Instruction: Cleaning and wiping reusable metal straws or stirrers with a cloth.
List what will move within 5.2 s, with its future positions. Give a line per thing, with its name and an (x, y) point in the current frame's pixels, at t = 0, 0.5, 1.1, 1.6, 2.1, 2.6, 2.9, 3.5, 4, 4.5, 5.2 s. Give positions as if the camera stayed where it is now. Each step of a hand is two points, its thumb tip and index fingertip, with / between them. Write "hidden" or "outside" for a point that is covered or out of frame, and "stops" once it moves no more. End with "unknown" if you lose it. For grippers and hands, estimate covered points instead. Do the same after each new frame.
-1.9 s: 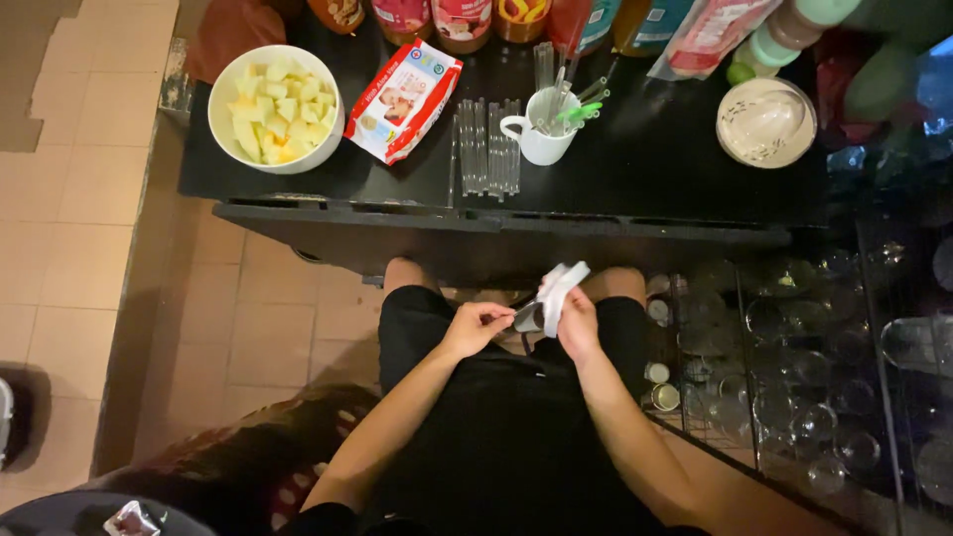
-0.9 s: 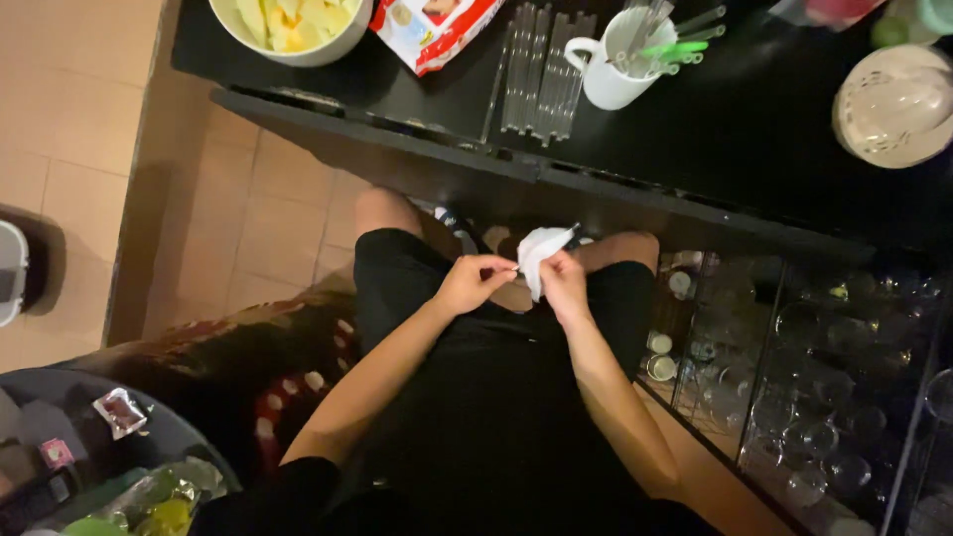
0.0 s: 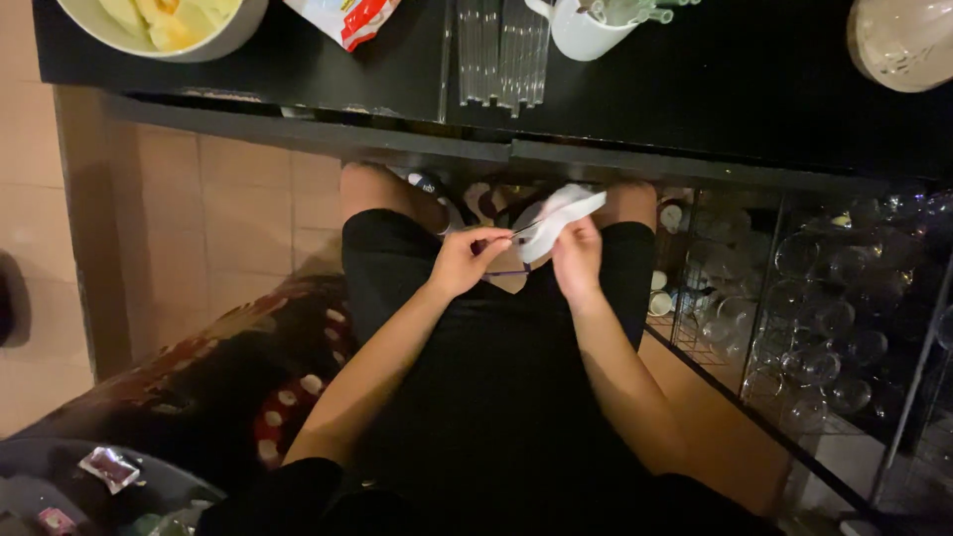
white cloth wipe: (558, 219) (553, 221) (583, 217) (530, 228) (510, 240) (512, 239) (513, 237) (510, 242) (514, 247) stops
clear reusable straw: (533, 225) (518, 228) (533, 231) (503, 230) (483, 223) (489, 220) (497, 223) (494, 225) (491, 227) (490, 221) (484, 222)
left hand: (507, 244)/(510, 234) (499, 234)/(503, 229) (508, 243)/(507, 234) (502, 231)/(505, 224) (464, 205)/(461, 195) (479, 214)/(478, 198) (488, 221)/(491, 208) (490, 221)/(489, 210) (477, 210)/(477, 197) (468, 202)/(469, 187) (467, 202)/(469, 187)
right hand: (549, 226)/(544, 214) (553, 227)/(550, 213) (591, 212)/(586, 201) (531, 234)/(520, 231) (520, 248)/(510, 242) (519, 246)/(511, 244) (519, 246)/(510, 242) (515, 248)/(506, 252) (516, 251)/(507, 259) (516, 250)/(508, 259) (519, 249)/(506, 247)

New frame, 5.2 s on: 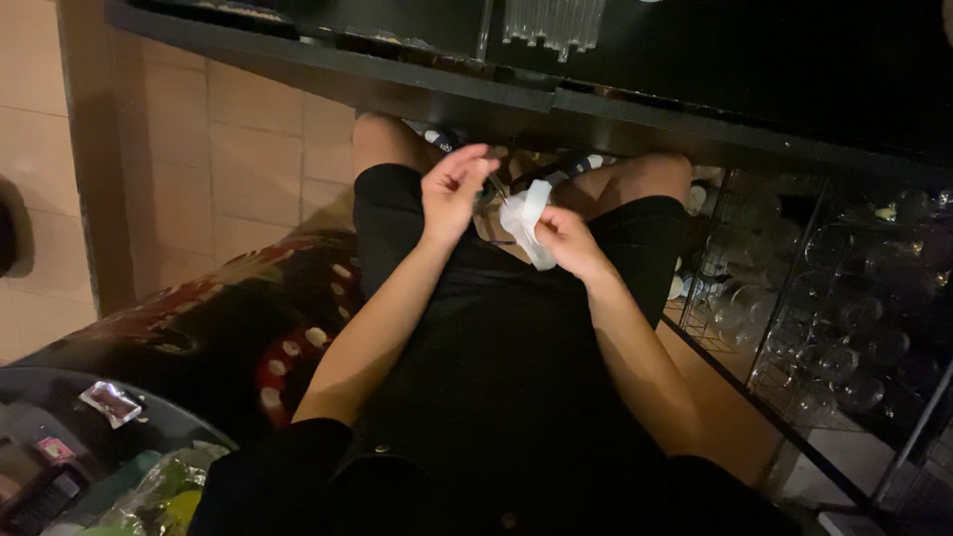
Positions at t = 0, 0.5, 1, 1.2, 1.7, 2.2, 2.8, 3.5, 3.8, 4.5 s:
white cloth wipe: (527, 220) (523, 217) (528, 206) (529, 220) (522, 210) (559, 210) (562, 209) (563, 204) (563, 198) (579, 190)
clear reusable straw: (499, 189) (498, 183) (502, 187) (504, 188) (497, 170) (489, 145) outside hidden hidden hidden
left hand: (483, 166)/(485, 150) (481, 162)/(479, 148) (510, 187)/(512, 174) (487, 168)/(488, 155) (509, 187)/(509, 176) (424, 144)/(420, 131) (445, 74)/(469, 63) outside unknown
right hand: (532, 220)/(519, 218) (534, 214)/(522, 222) (533, 213)/(522, 210) (533, 220)/(521, 224) (532, 209)/(522, 213) (564, 208)/(546, 203) (581, 197)/(564, 187) (579, 192)/(563, 182) (580, 190)/(562, 181) (605, 182)/(569, 162)

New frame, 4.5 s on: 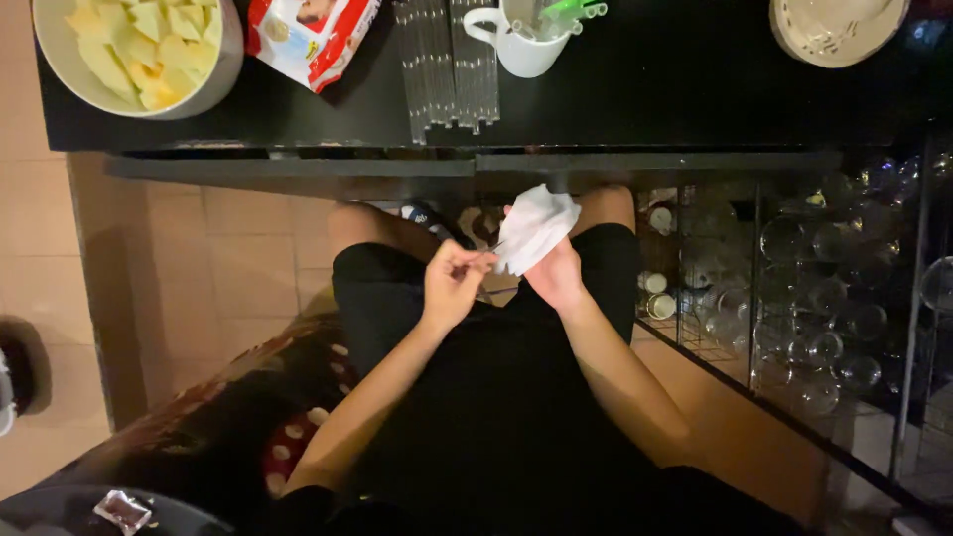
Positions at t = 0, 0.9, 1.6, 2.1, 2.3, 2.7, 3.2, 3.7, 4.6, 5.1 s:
white cloth wipe: (533, 228) (545, 228) (552, 229) (522, 250) (549, 230) (562, 219) (530, 236) (501, 252) (490, 259) (489, 274)
clear reusable straw: (490, 253) (500, 245) (500, 238) (513, 245) (502, 238) (515, 231) (531, 228) (471, 233) (474, 239) (466, 245)
left hand: (482, 259)/(472, 259) (487, 251)/(482, 247) (477, 241)/(477, 243) (492, 258)/(490, 252) (489, 249)/(487, 242) (482, 243)/(488, 235) (491, 253)/(492, 244) (449, 225)/(451, 200) (474, 246)/(473, 234) (469, 255)/(464, 244)
right hand: (554, 216)/(519, 205) (543, 229)/(536, 219) (549, 226)/(544, 216) (510, 257)/(502, 244) (537, 231)/(529, 222) (567, 215)/(562, 203) (527, 240)/(520, 232) (509, 259)/(497, 253) (495, 262)/(483, 260) (494, 280)/(475, 277)

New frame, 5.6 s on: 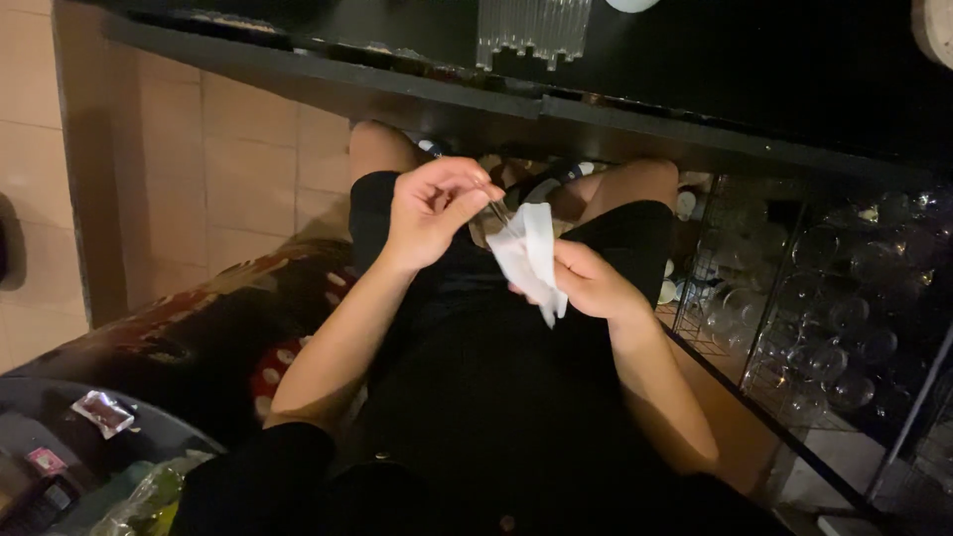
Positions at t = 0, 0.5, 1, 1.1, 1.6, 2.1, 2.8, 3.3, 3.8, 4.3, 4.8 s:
white cloth wipe: (529, 258) (520, 248) (524, 241) (515, 248) (515, 239) (513, 243) (512, 236) (566, 218) (569, 212) stops
clear reusable straw: (499, 211) (494, 206) (497, 205) (498, 205) (493, 209) (488, 214) (441, 131) (399, 56) outside (468, 26) (472, 54)
left hand: (481, 196)/(482, 180) (477, 193)/(475, 176) (510, 218)/(509, 198) (488, 200)/(483, 183) (503, 223)/(499, 206) (479, 208)/(477, 192) (496, 219)/(497, 200) (337, 111)/(321, 101) (456, 107)/(464, 98) outside outside
right hand: (537, 258)/(517, 264) (533, 243)/(515, 248) (528, 237)/(514, 246) (530, 240)/(514, 252) (511, 245)/(499, 247) (512, 247)/(488, 238) (507, 236)/(485, 233) (581, 208)/(561, 193) (585, 200)/(567, 189) (580, 197)/(566, 188) (590, 198)/(567, 185)

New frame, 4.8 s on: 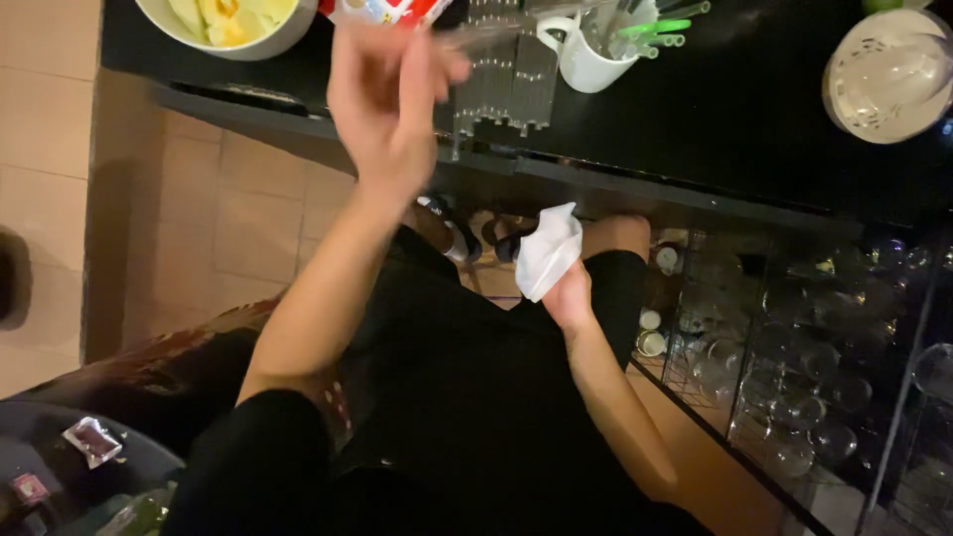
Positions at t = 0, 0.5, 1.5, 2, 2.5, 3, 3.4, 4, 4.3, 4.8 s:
white cloth wipe: (548, 252) (576, 242) (585, 243) (537, 245) (506, 275) (510, 266) (505, 271) (505, 270) (504, 266) (565, 258)
clear reusable straw: (499, 28) (529, 277) (536, 256) (513, 263) (483, 239) (496, 241) (488, 245) (484, 237) (466, 219) (418, 169)
left hand: (445, 60)/(437, 69) (515, 283)/(522, 274) (509, 269)/(515, 262) (508, 270)/(511, 262) (477, 235)/(480, 215) (494, 249)/(495, 241) (484, 243)/(484, 233) (473, 230)/(471, 220) (488, 244)/(488, 234) (359, 188)/(349, 181)
right hand: (570, 243)/(549, 231) (567, 244)/(565, 229) (588, 237)/(587, 226) (530, 256)/(525, 250) (512, 276)/(500, 274) (516, 269)/(504, 263) (513, 271)/(507, 271) (509, 276)/(496, 269) (510, 265)/(499, 260) (583, 247)/(562, 234)

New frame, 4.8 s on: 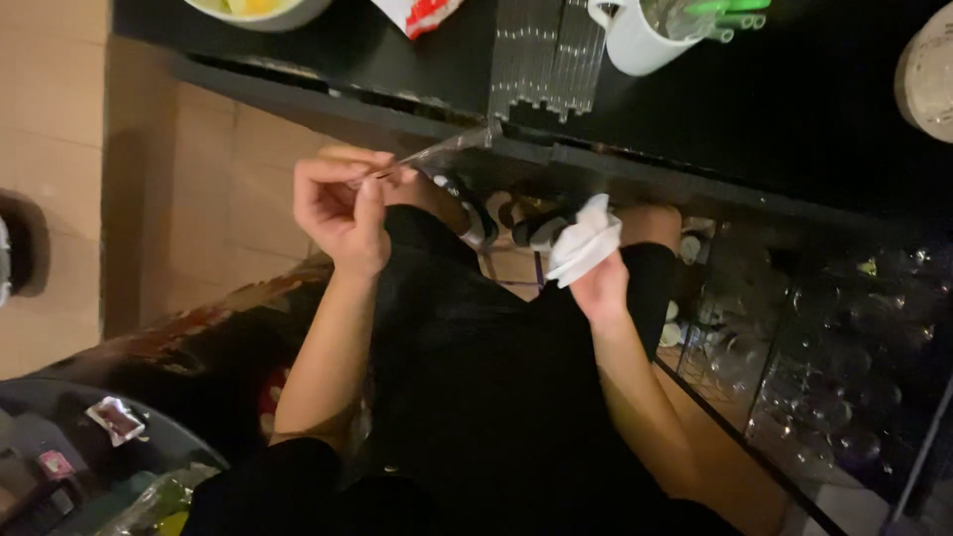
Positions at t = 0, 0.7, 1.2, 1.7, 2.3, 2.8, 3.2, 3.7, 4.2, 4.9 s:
white cloth wipe: (584, 243) (574, 233) (571, 234) (570, 231) (568, 228) (555, 229) (585, 234) (577, 229) (588, 228) (524, 258)
clear reusable straw: (441, 149) (481, 48) (485, 32) hidden hidden (486, 54) stops
clear reusable straw: hidden hidden hidden hidden hidden (521, 240) (546, 245) (540, 243) (542, 242) hidden
left hand: (377, 168)/(366, 161) (467, 151)/(482, 120) (486, 131)/(490, 101) (588, 33)/outside outside (511, 249)/(503, 246) (528, 258)/(534, 248) (524, 254)/(532, 249) (524, 247)/(530, 242) (513, 235)/(515, 230)
right hand: (603, 232)/(581, 217) (596, 224)/(575, 210) (591, 223)/(573, 209) (588, 223)/(574, 210) (586, 222)/(570, 206) (572, 229)/(555, 217) (591, 223)/(583, 212) (577, 231)/(572, 220) (591, 226)/(586, 221) (531, 253)/(519, 259)

